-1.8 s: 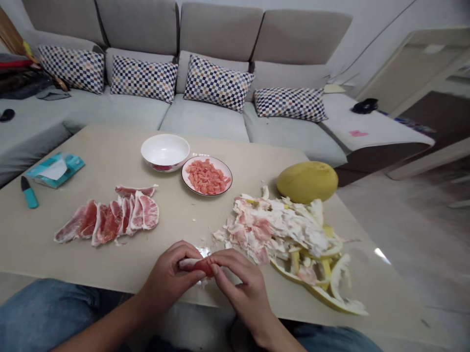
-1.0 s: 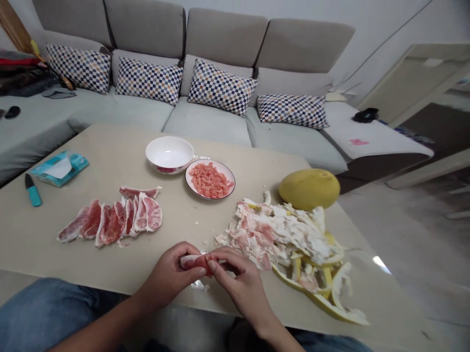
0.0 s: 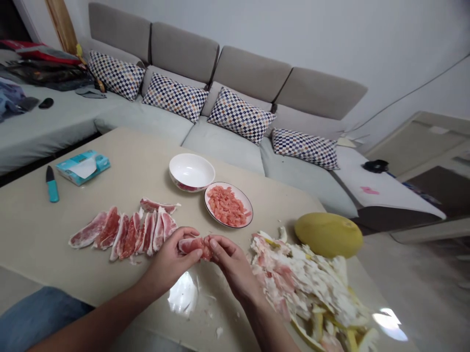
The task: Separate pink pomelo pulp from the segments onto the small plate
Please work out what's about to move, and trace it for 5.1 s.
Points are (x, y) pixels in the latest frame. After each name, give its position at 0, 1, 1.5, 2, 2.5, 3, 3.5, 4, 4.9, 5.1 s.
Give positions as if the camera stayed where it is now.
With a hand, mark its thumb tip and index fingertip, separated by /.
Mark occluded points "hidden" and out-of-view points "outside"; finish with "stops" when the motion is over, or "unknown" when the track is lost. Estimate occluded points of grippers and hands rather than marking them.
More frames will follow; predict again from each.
pink pomelo segment: (194, 245) (188, 257) (186, 257) (190, 262) (192, 263) (198, 271) (206, 271) (203, 265) (199, 255) (200, 257)
left hand: (201, 249)/(200, 237) (202, 257)/(206, 258) (202, 257)/(202, 262) (198, 244)/(197, 249) (198, 246)/(196, 248) (204, 254)/(202, 259) (210, 270)/(213, 268) (203, 261)/(207, 258) (203, 256)/(201, 252) (205, 258)/(204, 251)
right hand: (210, 241)/(204, 244) (208, 261)/(201, 262) (210, 263)/(204, 269) (227, 225)/(222, 229) (230, 222)/(227, 224) (212, 282)/(208, 277) (229, 285)/(223, 283) (245, 218)/(240, 214) (236, 225)/(232, 223) (235, 220)/(229, 217)

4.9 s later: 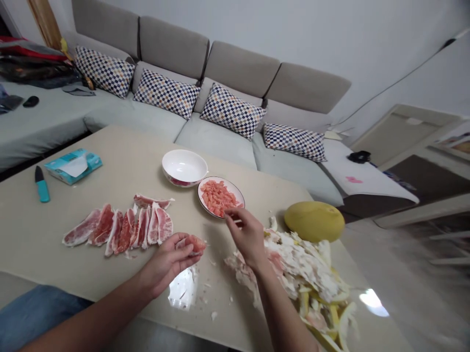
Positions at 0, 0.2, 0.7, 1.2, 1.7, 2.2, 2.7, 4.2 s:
pink pomelo segment: (192, 244) (193, 246) (193, 248) (194, 251) (196, 254) (193, 248) (193, 244) (197, 261)
left hand: (196, 245)/(194, 242) (198, 246)/(196, 240) (202, 250)/(204, 246) (204, 255)/(205, 250) (205, 258)/(206, 253) (200, 249)/(202, 246) (196, 244)/(199, 243) (212, 273)/(206, 265)
right hand: (227, 215)/(223, 214) (226, 211)/(221, 208) (206, 254)/(205, 247) (207, 257)/(205, 252) (208, 260)/(207, 254) (208, 252)/(206, 245) (217, 220)/(214, 220) (210, 264)/(210, 266)

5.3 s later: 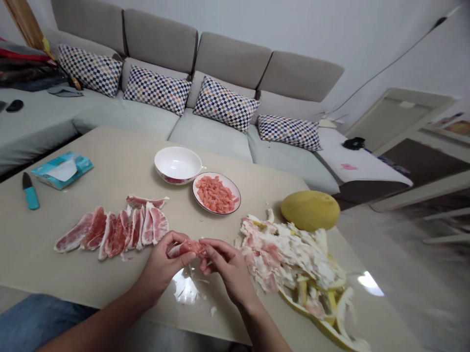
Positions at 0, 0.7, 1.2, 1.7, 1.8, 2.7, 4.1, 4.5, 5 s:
pink pomelo segment: (187, 249) (188, 254) (189, 252) (191, 248) (190, 247) (188, 245) (196, 268) (196, 270) (193, 259)
left hand: (195, 252)/(187, 248) (197, 258)/(190, 252) (198, 257)/(191, 251) (194, 250)/(192, 249) (193, 246)/(192, 247) (191, 244)/(190, 243) (205, 281)/(205, 269) (205, 281)/(206, 275) (201, 272)/(195, 256)
right hand: (205, 247)/(198, 243) (204, 248)/(201, 247) (207, 249)/(203, 251) (214, 246)/(209, 252) (214, 239)/(209, 245) (223, 201)/(221, 205) (220, 280)/(209, 275) (220, 277)/(215, 280) (224, 202)/(220, 203)

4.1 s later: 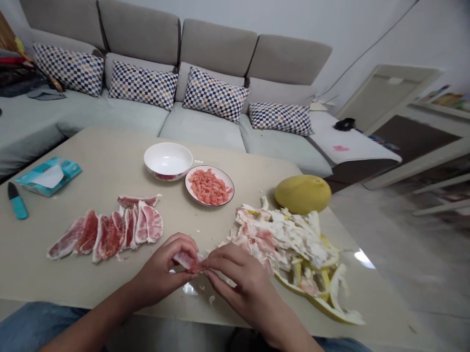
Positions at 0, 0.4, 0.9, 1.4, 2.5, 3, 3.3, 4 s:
pink pomelo segment: (188, 262) (188, 263) (185, 254) (188, 271) (191, 271) (193, 267) (194, 263) (194, 258)
left hand: (198, 273)/(197, 262) (198, 273)/(198, 267) (194, 265)/(188, 250) (199, 287)/(193, 267) (198, 281)/(196, 274) (197, 278)/(200, 278) (198, 281)/(198, 268) (193, 273)/(187, 268)
right hand: (211, 271)/(200, 267) (212, 268)/(207, 272) (216, 195)/(212, 195) (199, 267)/(194, 272) (208, 272)/(204, 279) (209, 252)/(211, 258) (211, 246)/(209, 253) (213, 227)/(215, 237)

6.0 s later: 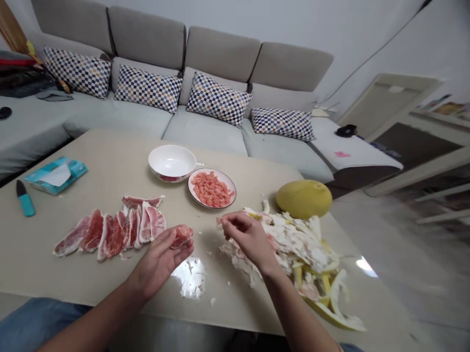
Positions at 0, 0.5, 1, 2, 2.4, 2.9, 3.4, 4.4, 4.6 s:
pink pomelo segment: (181, 236) (178, 266) (177, 277) (174, 280) (175, 271) (210, 211) (211, 186) (188, 260) (182, 249)
left hand: (177, 229)/(183, 230) (201, 261)/(198, 244) (196, 252)/(199, 263) (196, 250)/(196, 265) (191, 243)/(199, 245) (226, 200)/(222, 198) (226, 171)/(224, 173) (189, 248)/(194, 240) (183, 239)/(189, 237)
right hand: (224, 220)/(222, 224) (201, 248)/(199, 253) (209, 259)/(207, 261) (211, 261)/(210, 265) (255, 245)/(245, 236) (278, 252)/(268, 252) (288, 253)/(277, 241) (202, 250)/(201, 264) (207, 229)/(206, 237)

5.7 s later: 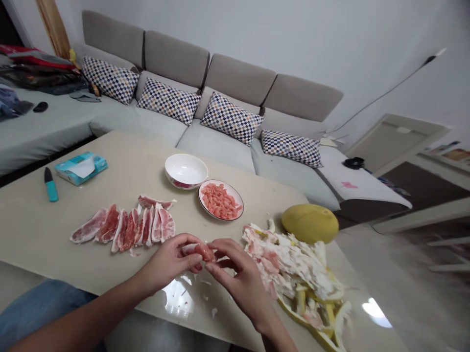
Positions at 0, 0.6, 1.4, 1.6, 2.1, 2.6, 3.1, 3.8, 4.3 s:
pink pomelo segment: (200, 252) (200, 255) (198, 253) (199, 253) (197, 246) (194, 239) (196, 249) stops
left hand: (205, 257)/(205, 250) (205, 259)/(206, 254) (205, 258)/(204, 255) (205, 256)/(204, 254) (201, 247)/(202, 246) (197, 240)/(198, 238) (203, 255)/(202, 250) (203, 251)/(203, 250) (202, 255)/(203, 251)
right hand: (208, 262)/(205, 249) (210, 262)/(207, 256) (208, 259)/(205, 253) (213, 253)/(207, 254) (221, 228)/(214, 230) (214, 222)/(211, 216) (207, 252)/(204, 251) (207, 250)/(204, 250) (209, 247)/(206, 249)

